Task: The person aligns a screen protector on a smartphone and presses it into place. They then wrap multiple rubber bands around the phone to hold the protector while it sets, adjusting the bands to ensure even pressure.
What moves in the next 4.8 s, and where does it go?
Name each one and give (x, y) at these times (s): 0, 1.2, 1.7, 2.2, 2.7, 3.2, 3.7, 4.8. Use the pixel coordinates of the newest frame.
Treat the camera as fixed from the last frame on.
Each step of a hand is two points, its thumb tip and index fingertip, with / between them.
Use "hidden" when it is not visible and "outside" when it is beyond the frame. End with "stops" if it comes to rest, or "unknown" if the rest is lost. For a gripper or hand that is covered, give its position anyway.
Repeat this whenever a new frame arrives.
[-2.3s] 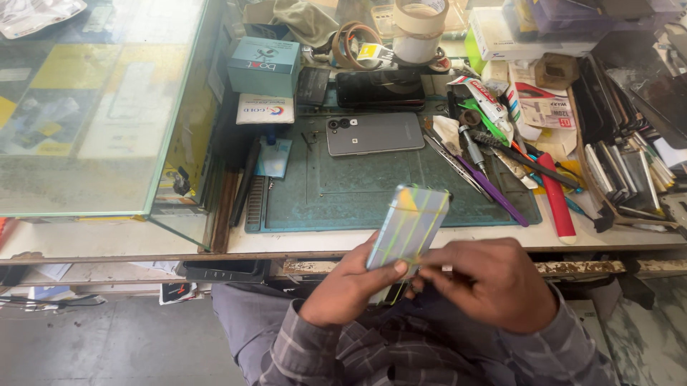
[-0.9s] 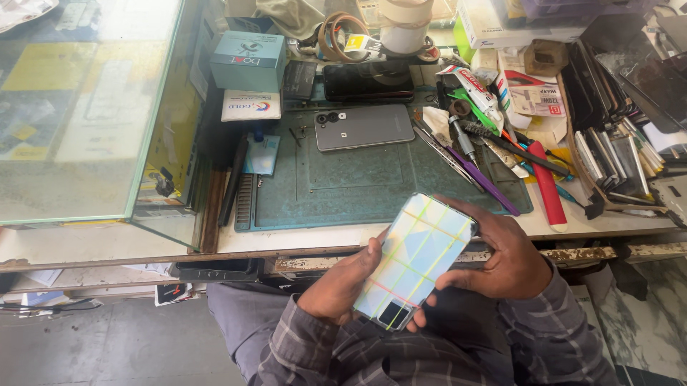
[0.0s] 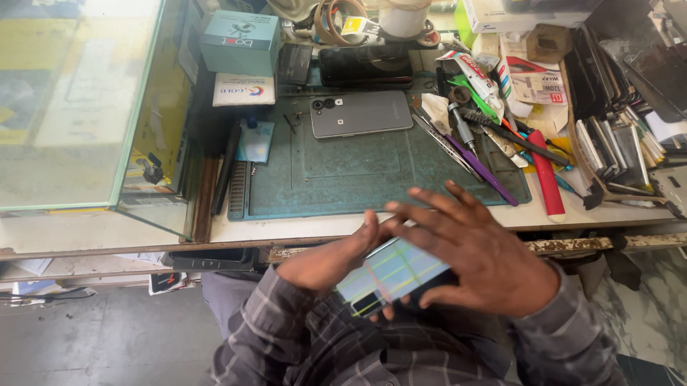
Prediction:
iridescent smartphone wrapped in rubber bands: (391, 274) (413, 177) (414, 188) (411, 189) (411, 172) (414, 168) (406, 173) (385, 194)
left hand: (367, 210)/(402, 230) (359, 194)/(370, 163) (413, 214)/(409, 195) (404, 207)/(402, 203) (391, 211)/(388, 213) (391, 209)/(390, 196) (383, 200)/(385, 200) (359, 225)/(370, 153)
right hand: (418, 304)/(390, 222) (424, 230)/(419, 164) (454, 225)/(394, 176) (435, 226)/(394, 171) (392, 217)/(435, 141) (393, 211)/(445, 138) (391, 220)/(439, 140) (398, 226)/(399, 152)

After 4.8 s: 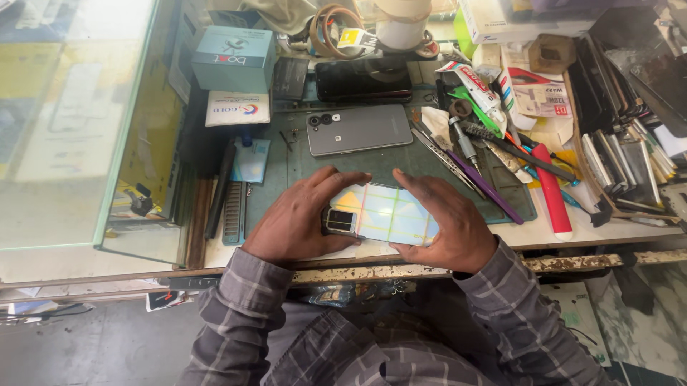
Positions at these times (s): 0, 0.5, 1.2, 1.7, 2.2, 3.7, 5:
iridescent smartphone wrapped in rubber bands: (383, 213) (382, 215) (377, 206) (373, 205) (374, 204) (376, 194) (377, 203)
left hand: (357, 244)/(368, 171) (346, 239)/(358, 179) (351, 238)/(347, 174) (348, 240)/(343, 173) (349, 241)/(343, 174) (348, 232)/(332, 147) (315, 184)/(335, 176)
right hand: (397, 245)/(398, 171) (396, 245)/(395, 173) (393, 241)/(410, 159) (411, 240)/(419, 157) (412, 240)/(419, 162) (406, 226)/(417, 163) (410, 233)/(419, 166)

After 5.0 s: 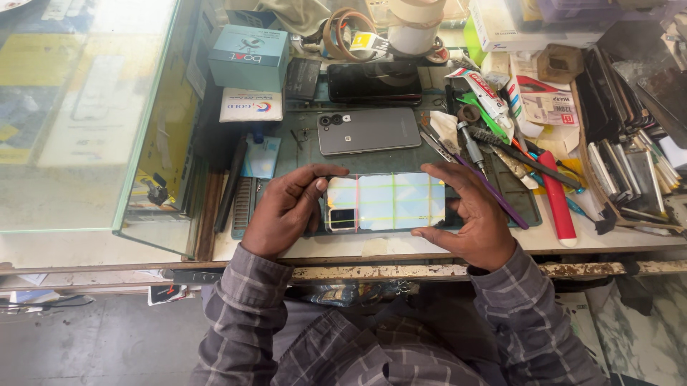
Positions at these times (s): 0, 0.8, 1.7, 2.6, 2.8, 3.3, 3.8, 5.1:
iridescent smartphone wrapped in rubber bands: (385, 202) (389, 203) (391, 198) (373, 214) (376, 216) (379, 225) (406, 251) (398, 232)
left hand: (325, 181)/(345, 174) (360, 243)/(350, 168) (362, 219)/(355, 153) (331, 188)/(380, 179) (340, 192)/(384, 178) (336, 191)/(401, 194) (403, 221)/(431, 240) (355, 185)/(426, 199)
right hand: (416, 233)/(427, 166) (420, 239)/(427, 181) (412, 261)/(433, 193) (387, 290)/(399, 246) (404, 273)/(403, 243) (404, 261)/(411, 234) (430, 238)/(443, 227) (462, 211)/(465, 200)

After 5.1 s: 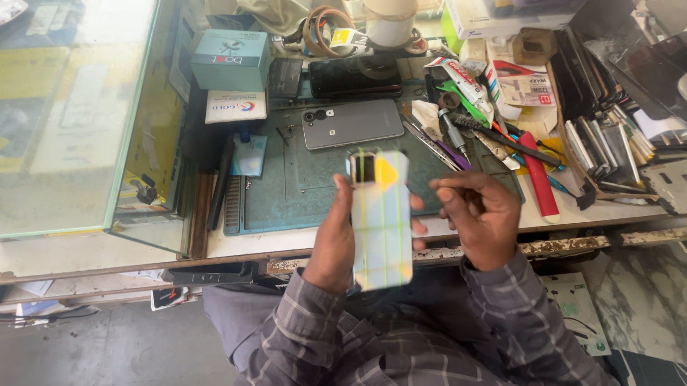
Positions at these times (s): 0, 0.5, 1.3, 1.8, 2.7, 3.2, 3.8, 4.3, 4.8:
iridescent smartphone wrapped in rubber bands: (380, 220) (368, 203) (353, 209) (346, 207) (347, 196) (346, 193) (341, 196) stops
left hand: (335, 176)/(406, 186) (334, 175)/(390, 186) (296, 171)/(371, 171) (288, 170)/(361, 169) (286, 177)/(362, 160) (294, 193)/(359, 158) (290, 196)/(341, 157) (290, 194)/(343, 157) (284, 195)/(346, 159)
right hand: (443, 195)/(445, 184) (381, 264)/(382, 253) (401, 251)/(401, 238) (526, 283)/(452, 249) (400, 242)/(399, 219) (363, 256)/(393, 185) (376, 250)/(388, 244) (374, 257)/(395, 238) (398, 229)/(397, 243)

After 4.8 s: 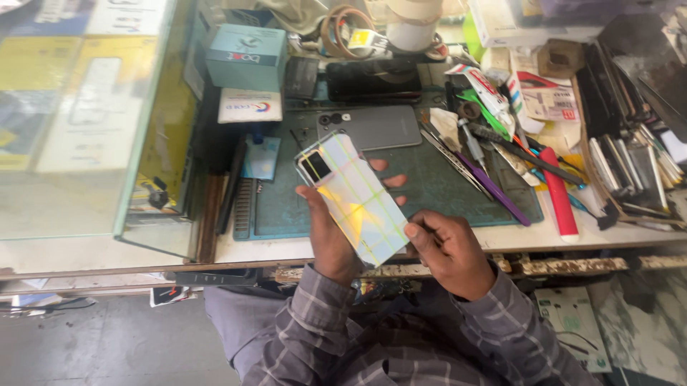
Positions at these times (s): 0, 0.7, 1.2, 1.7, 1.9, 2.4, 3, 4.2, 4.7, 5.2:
iridescent smartphone wrapped in rubber bands: (354, 198) (394, 237) (402, 239) (404, 240) (406, 241) (412, 243) (403, 246) (376, 197) (386, 191) (387, 192)
left hand: (297, 188)/(362, 155) (350, 204)/(408, 159) (367, 207)/(416, 164) (377, 207)/(424, 171) (381, 210)/(426, 170) (423, 234)/(430, 173) (424, 239)/(434, 178) (325, 176)/(385, 167) (381, 200)/(331, 145) (380, 201)/(334, 143)
right hand: (410, 229)/(408, 244) (442, 193)/(416, 177) (457, 194)/(431, 182) (453, 194)/(433, 185) (454, 193)/(434, 184) (431, 203)/(413, 188) (433, 203)/(416, 202) (415, 248)/(419, 187) (409, 227)/(409, 198) (408, 230)/(407, 197)

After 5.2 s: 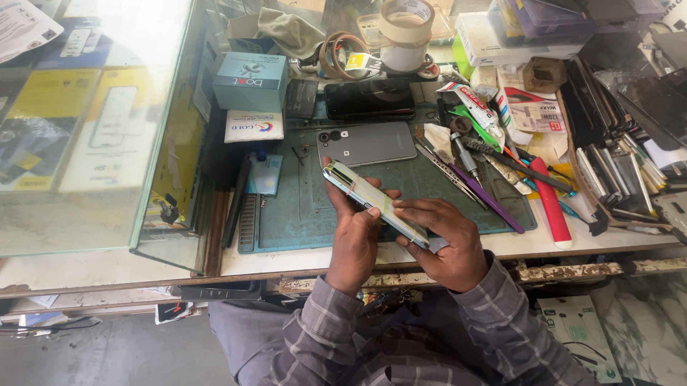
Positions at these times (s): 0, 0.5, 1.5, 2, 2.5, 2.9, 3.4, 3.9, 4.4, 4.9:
iridescent smartphone wrapped in rubber bands: (379, 205) (380, 205) (382, 208) (382, 207) (382, 207) (382, 207) (382, 208) (404, 182) (404, 184) (393, 200)
left hand: (373, 214)/(328, 161) (379, 213)/(331, 160) (381, 214)/(334, 159) (382, 214)/(334, 160) (382, 215)/(334, 159) (381, 216)/(335, 160) (381, 217)/(335, 159) (394, 207)/(337, 157) (400, 207)/(336, 157) (399, 214)/(330, 157)
right hand: (400, 241)/(398, 210) (398, 242)/(398, 206) (398, 243)/(398, 208) (398, 242)/(399, 207) (397, 242)/(399, 207) (397, 242)/(399, 207) (397, 243)/(399, 207) (426, 209)/(430, 184) (431, 209)/(431, 187) (413, 222)/(415, 202)

